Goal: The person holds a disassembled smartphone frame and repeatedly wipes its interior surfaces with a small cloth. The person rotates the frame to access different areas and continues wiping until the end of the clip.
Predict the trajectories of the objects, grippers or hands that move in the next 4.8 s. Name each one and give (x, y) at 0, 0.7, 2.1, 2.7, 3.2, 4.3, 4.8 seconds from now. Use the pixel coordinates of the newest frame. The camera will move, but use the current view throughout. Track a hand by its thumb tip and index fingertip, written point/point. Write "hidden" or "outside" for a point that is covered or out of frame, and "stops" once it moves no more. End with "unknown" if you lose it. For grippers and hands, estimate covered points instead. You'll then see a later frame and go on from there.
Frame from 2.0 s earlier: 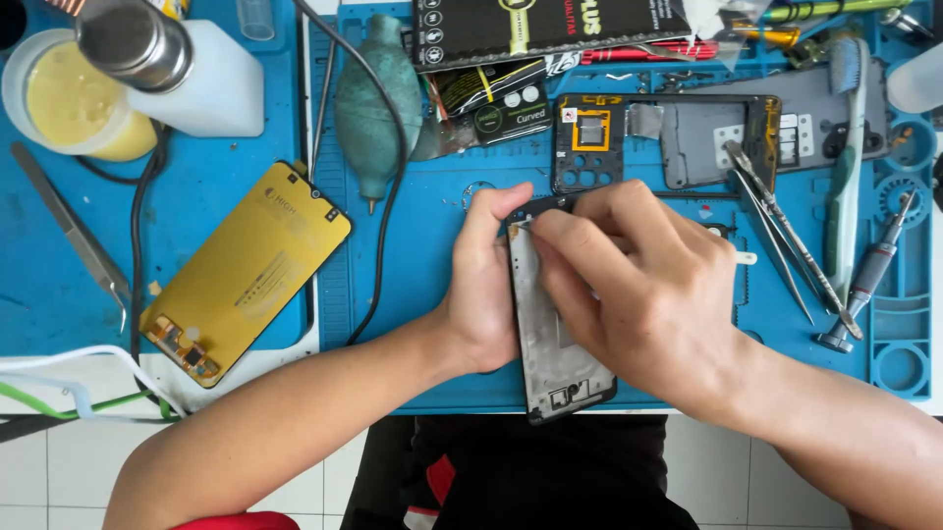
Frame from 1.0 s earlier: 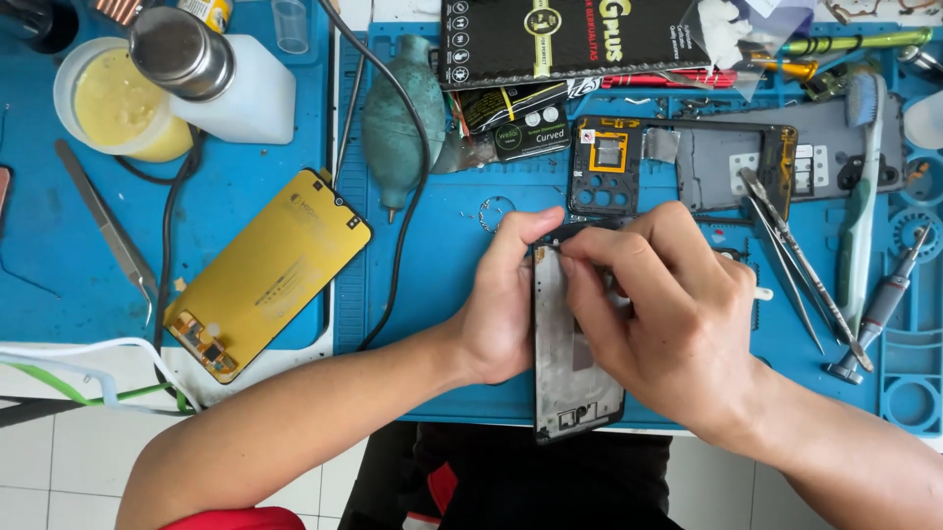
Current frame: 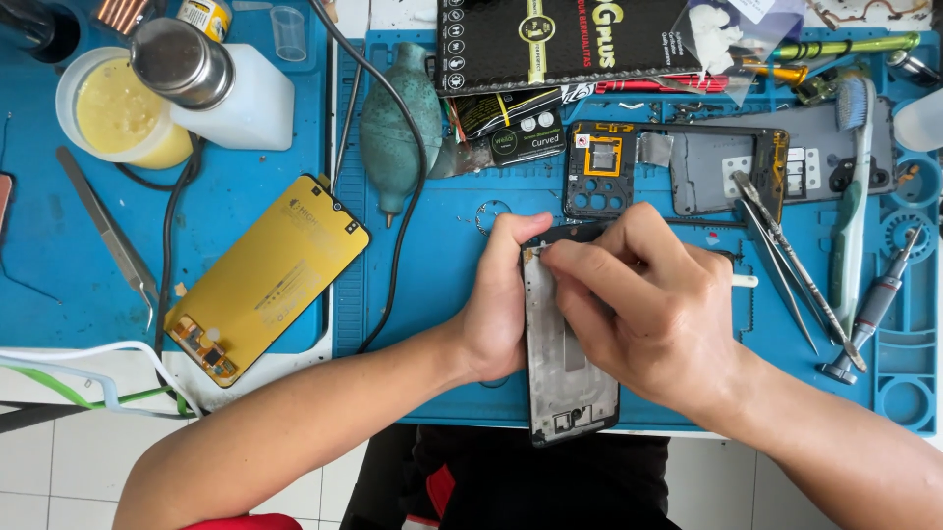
left hand: (544, 218)/(604, 277) (547, 220)/(617, 273) (545, 220)/(606, 283) (550, 219)/(596, 294) (551, 219)/(609, 283) (547, 222)/(603, 281) (549, 218)/(623, 274)

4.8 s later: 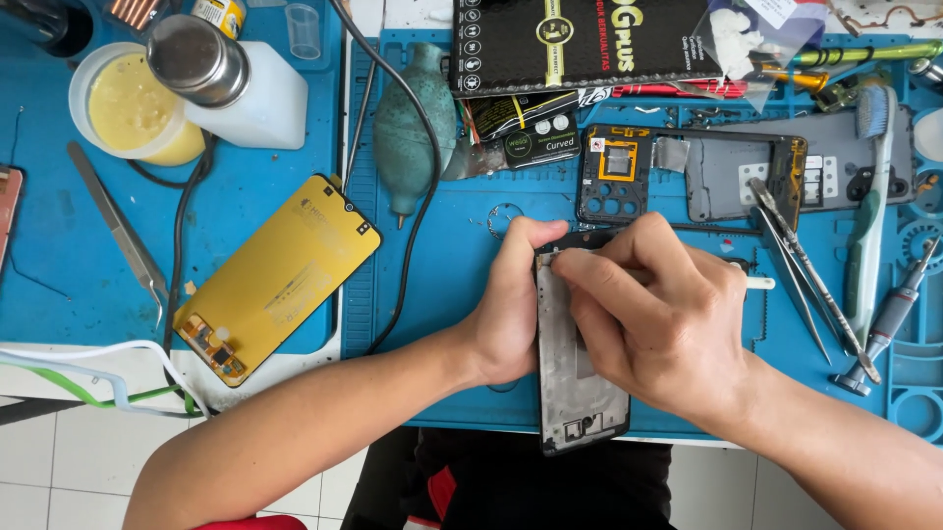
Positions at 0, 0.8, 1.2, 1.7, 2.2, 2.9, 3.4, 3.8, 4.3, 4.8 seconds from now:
thin white-handled scraper tool: (757, 283) (751, 291) (753, 283) (792, 284) (780, 288) (762, 287) (764, 284) (757, 283) stops
left hand: (559, 223)/(633, 281) (562, 225)/(620, 286) (559, 223)/(617, 291) (555, 222)/(604, 276) (556, 219)/(616, 285) (555, 220)/(603, 277) (558, 221)/(616, 274) (551, 224)/(616, 273) (555, 221)/(627, 275) (558, 222)/(622, 287)
right hand: (588, 266)/(558, 262) (585, 259)/(566, 255) (590, 259)/(572, 257) (603, 259)/(587, 257) (600, 253)/(579, 247) (582, 259)/(564, 262) (584, 244)/(567, 242) (575, 251)/(556, 249) stops

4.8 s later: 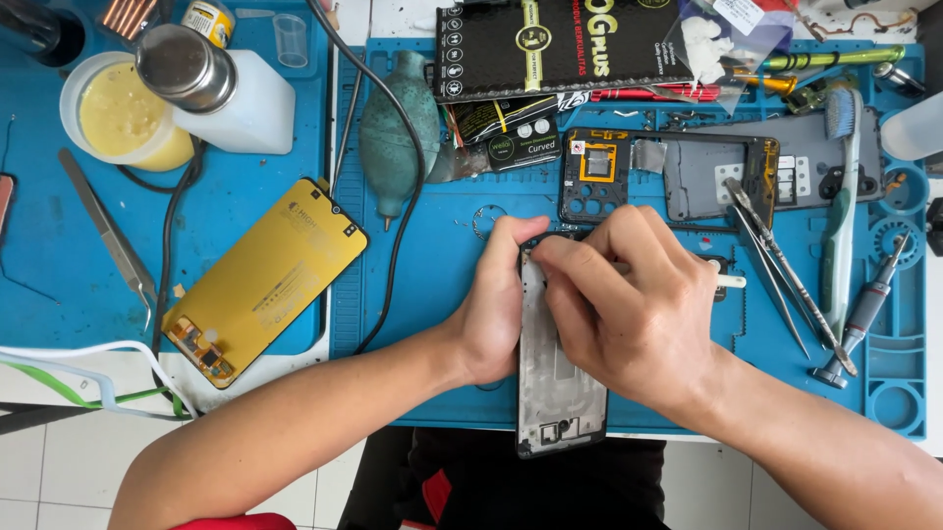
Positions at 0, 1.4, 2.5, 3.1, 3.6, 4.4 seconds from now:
left hand: (542, 222)/(604, 284) (549, 223)/(599, 287) (546, 222)/(596, 277) (546, 219)/(603, 276) (541, 218)/(612, 274) (547, 216)/(580, 281)

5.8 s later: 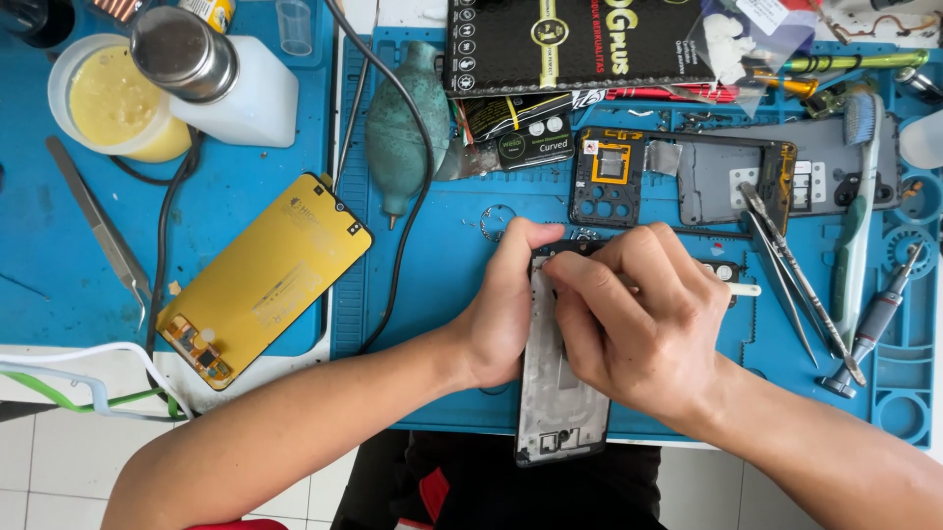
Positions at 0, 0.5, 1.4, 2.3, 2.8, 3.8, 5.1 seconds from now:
thin white-handled scraper tool: (740, 289) (746, 291) (751, 282) (745, 292) (752, 289) (754, 288) (653, 281)
left hand: (560, 230)/(604, 298) (555, 232)/(599, 296) (558, 232)/(595, 288) (560, 228)/(614, 288) (555, 229)/(612, 291) (560, 225)/(608, 286) (559, 226)/(648, 319)
right hand: (572, 266)/(556, 266) (571, 265)/(556, 263) (573, 277)/(552, 274) (575, 271)/(554, 271) (578, 262)/(563, 265) (580, 269)/(558, 274) (615, 277)/(600, 274)

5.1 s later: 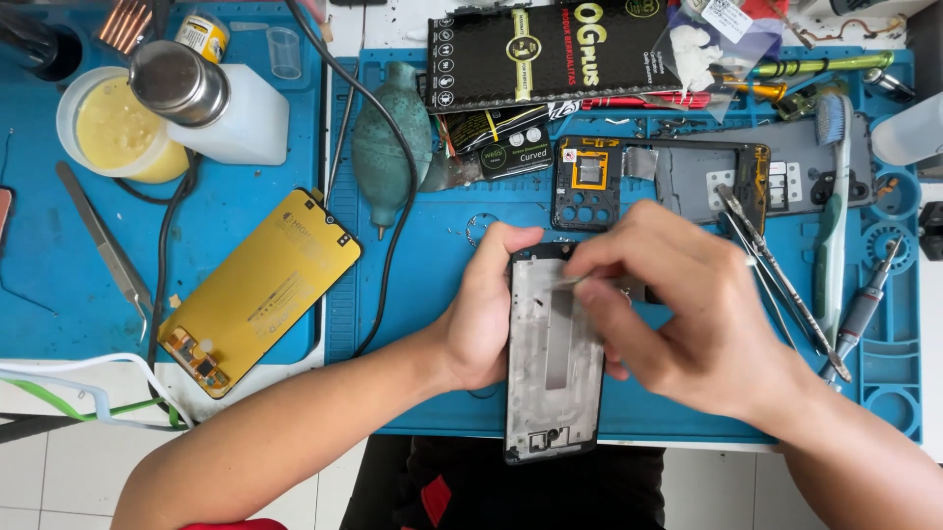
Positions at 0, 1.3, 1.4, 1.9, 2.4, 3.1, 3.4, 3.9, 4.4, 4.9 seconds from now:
thin white-handled scraper tool: (622, 281) (755, 260) (757, 261) (763, 263) (778, 254) (765, 198) (723, 222) (685, 263) (631, 275) (672, 281)
left hand: (537, 232)/(624, 319) (525, 220)/(622, 280) (525, 219)/(621, 280) (525, 220)/(620, 280) (527, 220)/(622, 281) (528, 224)/(623, 290) (525, 220)/(622, 283) (531, 212)/(597, 287) (520, 203)/(617, 276) (519, 203)/(620, 269)
right hand: (586, 278)/(572, 276) (715, 258)/(702, 263) (712, 258)/(706, 266) (706, 245)/(771, 281) (728, 241)/(734, 254) (699, 199)/(705, 144) (743, 192)/(703, 142) (552, 310)/(538, 270) (671, 249)/(615, 208) (694, 227)/(676, 152)

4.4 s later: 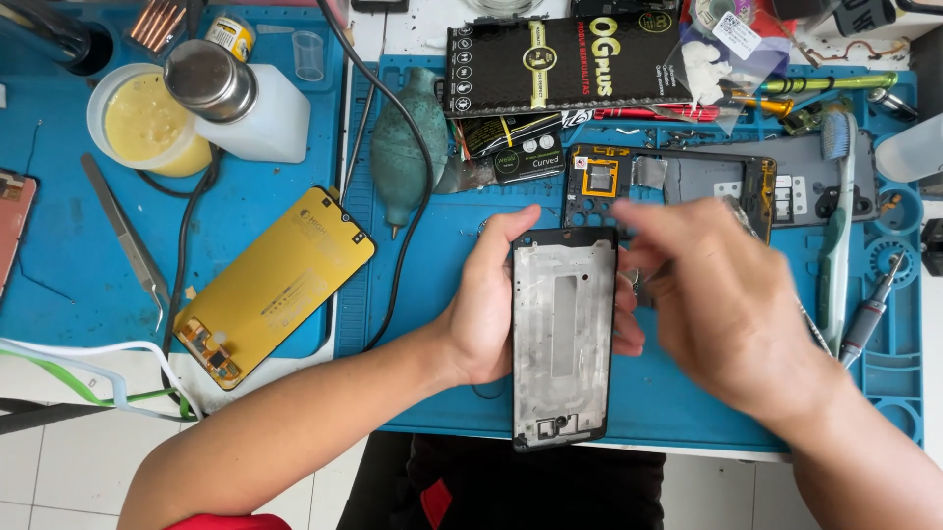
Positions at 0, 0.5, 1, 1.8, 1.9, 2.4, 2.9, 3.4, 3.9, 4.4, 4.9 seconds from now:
thin white-handled scraper tool: (642, 280) (684, 286) (736, 293) (732, 277) (731, 278) (719, 279) (712, 285) stops
left hand: (535, 207)/(629, 280) (535, 207)/(632, 273) (532, 206)/(628, 251) (545, 208)/(613, 260) (546, 208)/(620, 259) (541, 216)/(576, 267) (538, 218)/(581, 263) (539, 216)/(573, 269) (539, 215)/(573, 265) (541, 216)/(563, 267) (540, 215)/(560, 272)
right hand: (682, 256)/(629, 214) (706, 234)/(691, 161) (572, 300)/(557, 286) (571, 277)/(542, 275) (564, 276)/(541, 274) (542, 279)/(536, 283) (538, 281)/(559, 298) (545, 279)/(554, 285) (543, 279)/(564, 296) (540, 280)/(565, 297) (535, 283)/(564, 309)

